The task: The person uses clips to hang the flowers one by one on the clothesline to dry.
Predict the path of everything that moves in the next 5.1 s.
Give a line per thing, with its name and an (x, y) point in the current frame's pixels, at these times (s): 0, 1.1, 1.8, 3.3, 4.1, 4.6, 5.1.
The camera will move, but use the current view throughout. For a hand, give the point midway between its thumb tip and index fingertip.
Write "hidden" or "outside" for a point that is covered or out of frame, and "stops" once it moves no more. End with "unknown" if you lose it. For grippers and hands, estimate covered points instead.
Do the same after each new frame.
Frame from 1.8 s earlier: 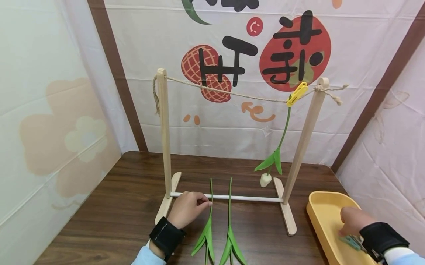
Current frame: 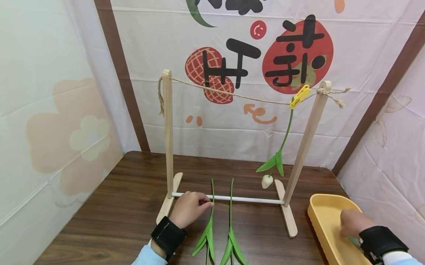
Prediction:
light blue clothespin: (354, 241) (345, 211) (326, 194) (272, 193) (261, 193) stops
right hand: (336, 230) (331, 208) (314, 195) (264, 192) (251, 192) (253, 192) (255, 193)

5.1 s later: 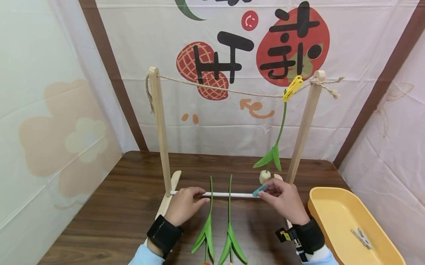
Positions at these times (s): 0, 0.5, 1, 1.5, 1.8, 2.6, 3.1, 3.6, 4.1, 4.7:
pink tulip with green stem: (229, 225) (229, 225) (229, 225) (230, 223) (230, 223) (229, 223) (230, 221) (230, 220) (231, 214) (236, 201)
left hand: (200, 196) (204, 193) (220, 201) (223, 207) (223, 207) (221, 208) (220, 206) (219, 202) (221, 201) (229, 191)

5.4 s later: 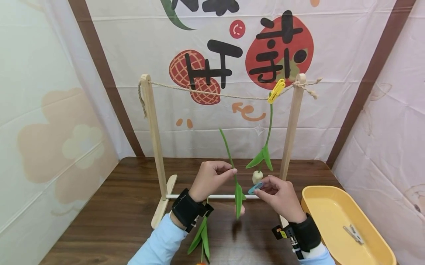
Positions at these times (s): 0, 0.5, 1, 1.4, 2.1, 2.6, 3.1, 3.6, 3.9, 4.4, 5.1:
light blue clothespin: (256, 188) (256, 188) (256, 188) (255, 189) (256, 185) (261, 168) (263, 144) (261, 114) (253, 100) (247, 94) (243, 93)
pink tulip with green stem: (237, 182) (239, 168) (238, 158) (237, 154) (236, 155) stops
left hand: (227, 172) (232, 159) (232, 148) (231, 145) (229, 144) stops
right hand: (248, 189) (248, 188) (248, 189) (247, 189) (247, 185) (253, 170) (256, 146) (255, 116) (248, 102) (244, 93) (240, 90)

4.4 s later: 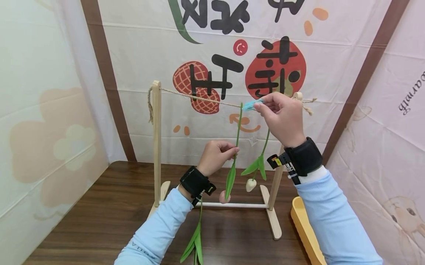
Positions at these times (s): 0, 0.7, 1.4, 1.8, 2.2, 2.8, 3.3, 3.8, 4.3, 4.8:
light blue clothespin: (252, 105) (248, 104) (245, 106) (244, 107) stops
right hand: (249, 104) (245, 101) (241, 101) (240, 101) (238, 103) (238, 102) (238, 102) (241, 103) (244, 108) (246, 116)

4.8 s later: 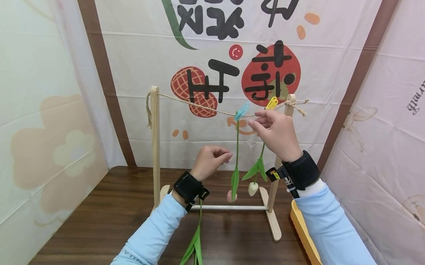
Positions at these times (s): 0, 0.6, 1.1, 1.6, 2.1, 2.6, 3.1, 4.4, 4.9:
left hand: (223, 155) (218, 157) (212, 161) (207, 166) (203, 174) (198, 180) (195, 188) (187, 205) (185, 208)
right hand: (243, 119) (245, 130) (246, 139) (247, 148) (247, 161) (246, 173) (243, 182) (237, 199) (236, 201)

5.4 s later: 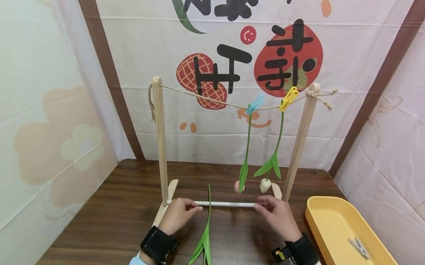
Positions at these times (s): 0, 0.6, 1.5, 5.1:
right hand: (246, 202) (248, 202) (270, 198) unknown

